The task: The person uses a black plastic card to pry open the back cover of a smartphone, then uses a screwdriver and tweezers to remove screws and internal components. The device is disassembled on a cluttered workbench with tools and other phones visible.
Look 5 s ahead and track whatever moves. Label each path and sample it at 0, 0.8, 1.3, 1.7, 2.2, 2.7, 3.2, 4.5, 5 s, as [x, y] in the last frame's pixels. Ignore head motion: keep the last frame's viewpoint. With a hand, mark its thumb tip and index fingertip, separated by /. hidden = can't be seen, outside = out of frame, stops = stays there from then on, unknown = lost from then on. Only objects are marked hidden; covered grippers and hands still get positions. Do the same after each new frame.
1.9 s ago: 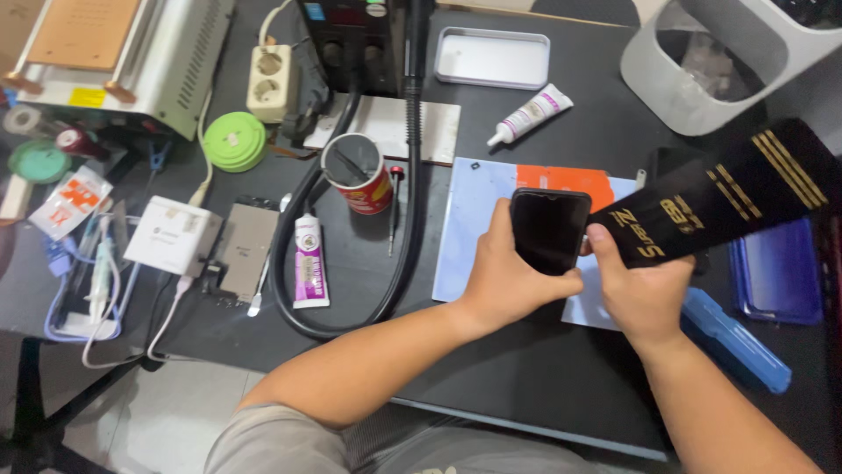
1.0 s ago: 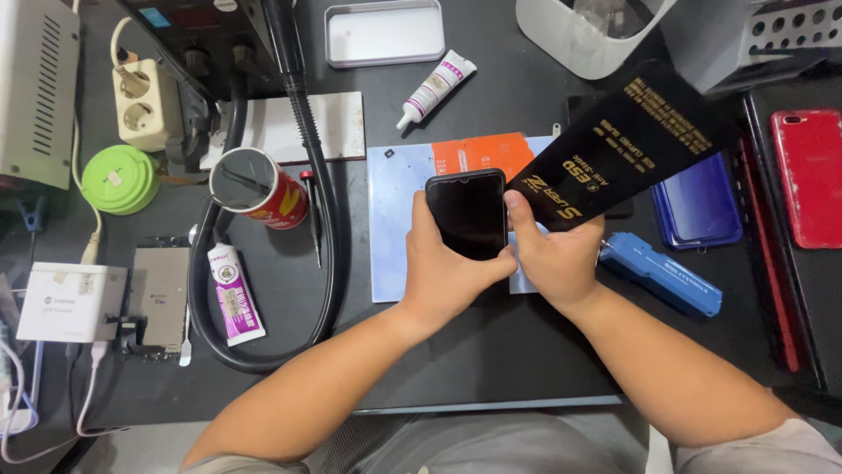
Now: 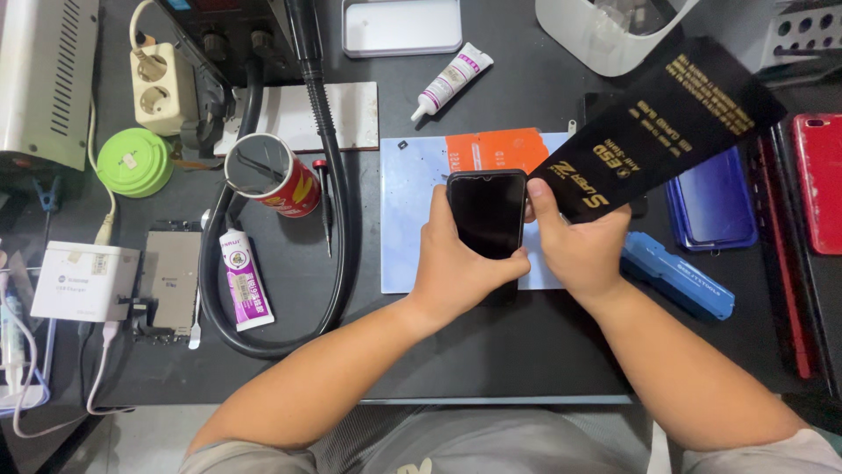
black smartphone: [488, 217] [491, 222] [496, 229] [502, 235] [504, 238] [498, 240] [498, 237] [497, 234] [463, 238]
black plastic card with gold lettering: [650, 134] [624, 128] [606, 165] [566, 185] [555, 192] [522, 207] [531, 182] [577, 111] [545, 129]
left hand: [526, 246]/[480, 191] [519, 257]/[478, 202] [520, 261]/[479, 194] [522, 273]/[486, 203] [520, 274]/[492, 202] [518, 273]/[486, 180] [516, 274]/[491, 194] [521, 275]/[493, 204] [488, 247]/[484, 182]
right hand: [534, 187]/[537, 188] [540, 188]/[541, 184] [549, 197]/[552, 179] [559, 207]/[555, 194] [563, 208]/[555, 203] [558, 211]/[550, 194] [550, 202]/[541, 194] [552, 202]/[550, 197] [519, 211]/[532, 181]

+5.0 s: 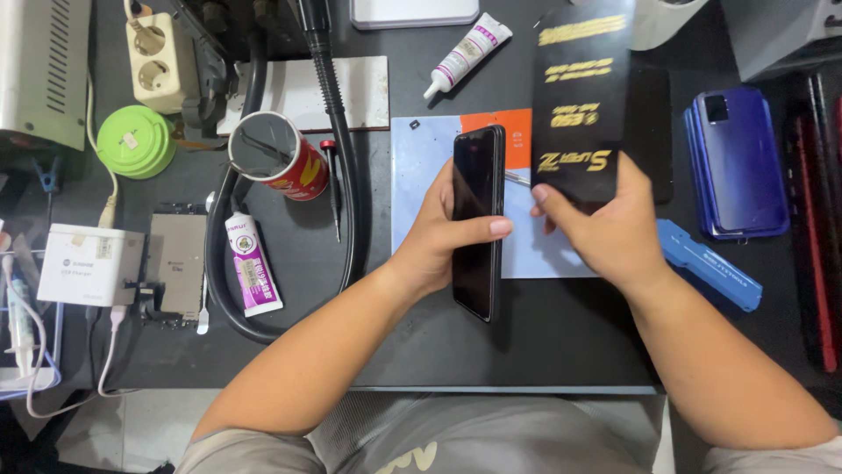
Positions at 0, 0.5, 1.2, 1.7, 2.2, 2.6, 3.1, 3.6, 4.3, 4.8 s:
black smartphone: [478, 217] [465, 218] [495, 197] [498, 195] [496, 198] [495, 202] [492, 197] [445, 166] [478, 212] [478, 201]
black plastic card with gold lettering: [580, 100] [492, 150] [463, 146] [463, 146] [463, 146] [463, 146] [463, 146] [508, 173] [675, 95] [664, 88]
left hand: [505, 228]/[502, 156] [472, 186]/[481, 138] [465, 183]/[459, 125] [476, 197]/[462, 132] [471, 192]/[466, 142] [465, 205]/[460, 172] [519, 273]/[464, 136] [491, 205]/[430, 113] [506, 242]/[472, 169] [504, 227]/[461, 166]
right hand: [538, 189]/[554, 156] [517, 200]/[556, 132] [500, 244]/[489, 188] [515, 240]/[498, 180] [509, 241]/[500, 177] [506, 246]/[501, 181] [535, 252]/[494, 195] [500, 202]/[509, 138] [551, 170]/[554, 160] [541, 190]/[545, 186]

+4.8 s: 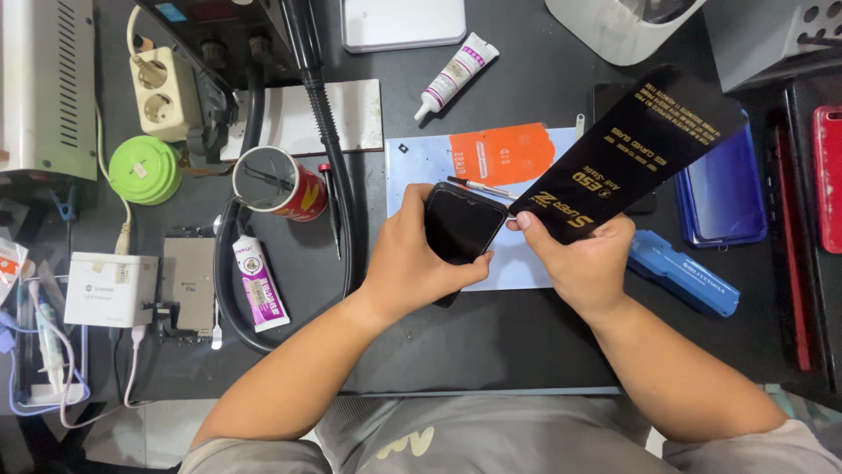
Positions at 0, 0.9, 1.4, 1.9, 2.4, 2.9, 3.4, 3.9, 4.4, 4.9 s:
black smartphone: [460, 229] [459, 232] [456, 234] [460, 236] [461, 236] [462, 241] [456, 241] [462, 242] [464, 243] [466, 248]
black plastic card with gold lettering: [625, 158] [614, 170] [574, 159] [541, 199] [553, 174] [527, 183] [489, 246] [513, 181] [499, 214] [484, 212]
left hand: [487, 254]/[443, 195] [488, 257]/[445, 199] [480, 255]/[438, 210] [476, 266]/[437, 212] [475, 266]/[438, 211] [473, 271]/[441, 215] [469, 280]/[442, 214] [468, 274]/[441, 214] [466, 278]/[443, 216] [472, 288]/[446, 223]
right hand: [523, 217]/[526, 214] [517, 219]/[522, 214] [502, 212]/[505, 205] [500, 214]/[513, 207] [504, 220]/[508, 207] [506, 227]/[506, 216] [513, 238]/[506, 225] [508, 232]/[507, 231] [501, 227]/[506, 214] [487, 222]/[495, 217]

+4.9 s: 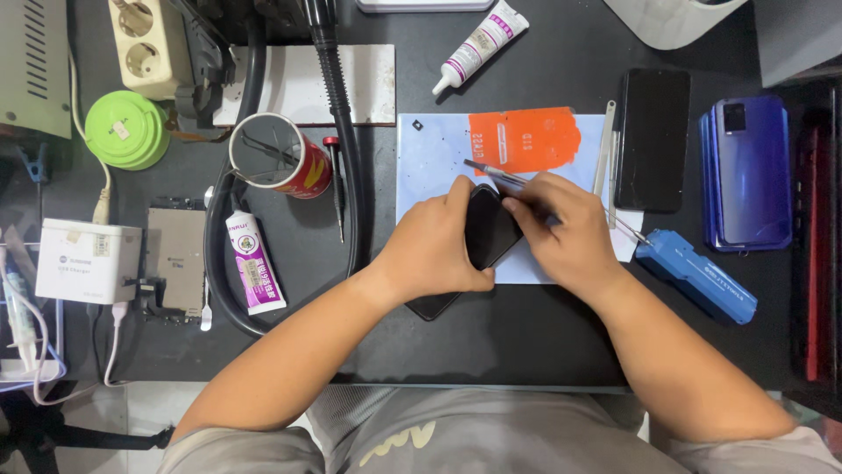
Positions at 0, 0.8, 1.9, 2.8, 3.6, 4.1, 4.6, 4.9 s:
black smartphone: [484, 233] [484, 230] [488, 238] [496, 254] [481, 218] [452, 156] [428, 169] [430, 176]
black plastic card with gold lettering: [524, 198] [576, 137] [555, 136] [544, 197] [623, 211] [674, 202] [645, 231] [618, 164]
left hand: [488, 275]/[464, 205] [483, 265]/[479, 175] [490, 271]/[472, 195] [468, 274]/[501, 217] [462, 241]/[494, 165] [450, 175]/[376, 109] [446, 169]/[363, 87] [423, 163]/[377, 99]
right hand: [509, 206]/[518, 201] [516, 207]/[523, 186] [516, 198]/[517, 198] [532, 237]/[523, 217] [536, 213]/[529, 191] [537, 202]/[536, 187] [538, 219]/[504, 189] [529, 203]/[506, 225]

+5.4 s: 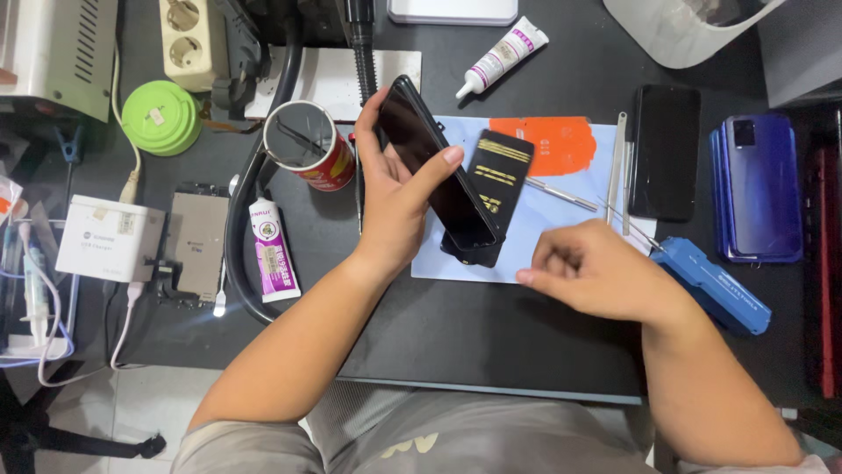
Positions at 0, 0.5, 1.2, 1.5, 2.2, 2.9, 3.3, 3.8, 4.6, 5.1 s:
black smartphone: [438, 166] [466, 181] [464, 177] [463, 176] [442, 163] [448, 164] [447, 165] [448, 158] [453, 159] [458, 164]
black plastic card with gold lettering: [495, 191] [495, 191] [495, 191] [495, 191] [510, 189] [512, 195] [523, 189] [624, 160] [626, 190] [576, 225]
left hand: [453, 156]/[387, 86] [503, 189]/[433, 95] [504, 188]/[434, 95] [502, 186]/[432, 95] [472, 167]/[398, 70] [478, 165]/[408, 65] [473, 164]/[400, 67] [478, 156]/[404, 77] [490, 158]/[407, 78] [498, 163]/[417, 86]
right hand: [523, 280]/[533, 272] [513, 260]/[496, 209] [513, 262]/[494, 217] [514, 264]/[496, 215] [506, 243]/[517, 210] [508, 256]/[540, 185] [527, 226]/[544, 201] [532, 199]/[529, 190] [519, 221]/[530, 212] [511, 216]/[519, 209]

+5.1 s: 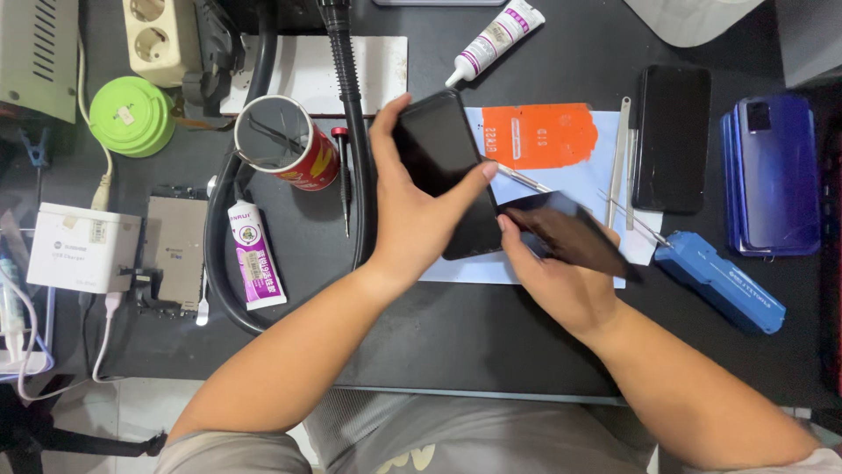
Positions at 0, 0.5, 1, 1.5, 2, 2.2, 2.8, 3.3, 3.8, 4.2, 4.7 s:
black smartphone: [447, 171] [461, 182] [452, 191] [433, 183] [417, 176] [414, 185] [422, 175] [420, 164] [495, 192] [504, 213] [488, 225]
black plastic card with gold lettering: [572, 234] [603, 232] [633, 211] [574, 83] [536, 135] stops
black phone back cover: hidden hidden [490, 176] [457, 173] [437, 166] [435, 162] [541, 105] [547, 100] [570, 96] stops
left hand: [490, 170]/[402, 91] [500, 191]/[426, 102] [483, 202]/[424, 101] [432, 168]/[408, 89] [416, 151]/[395, 86] [417, 147]/[387, 77] [407, 145]/[396, 64] [404, 140]/[370, 73] [529, 228]/[455, 123] [510, 263]/[500, 154] [505, 242]/[471, 139]
right hand: [505, 224]/[514, 216] [506, 214]/[511, 209] [515, 217]/[525, 214] [558, 166]/[612, 101] [466, 279]/[501, 187] [488, 245]/[516, 173] [592, 142]/[594, 127] [559, 152]/[592, 109] [498, 256]/[522, 148] [519, 261]/[518, 173] [512, 273]/[503, 190]

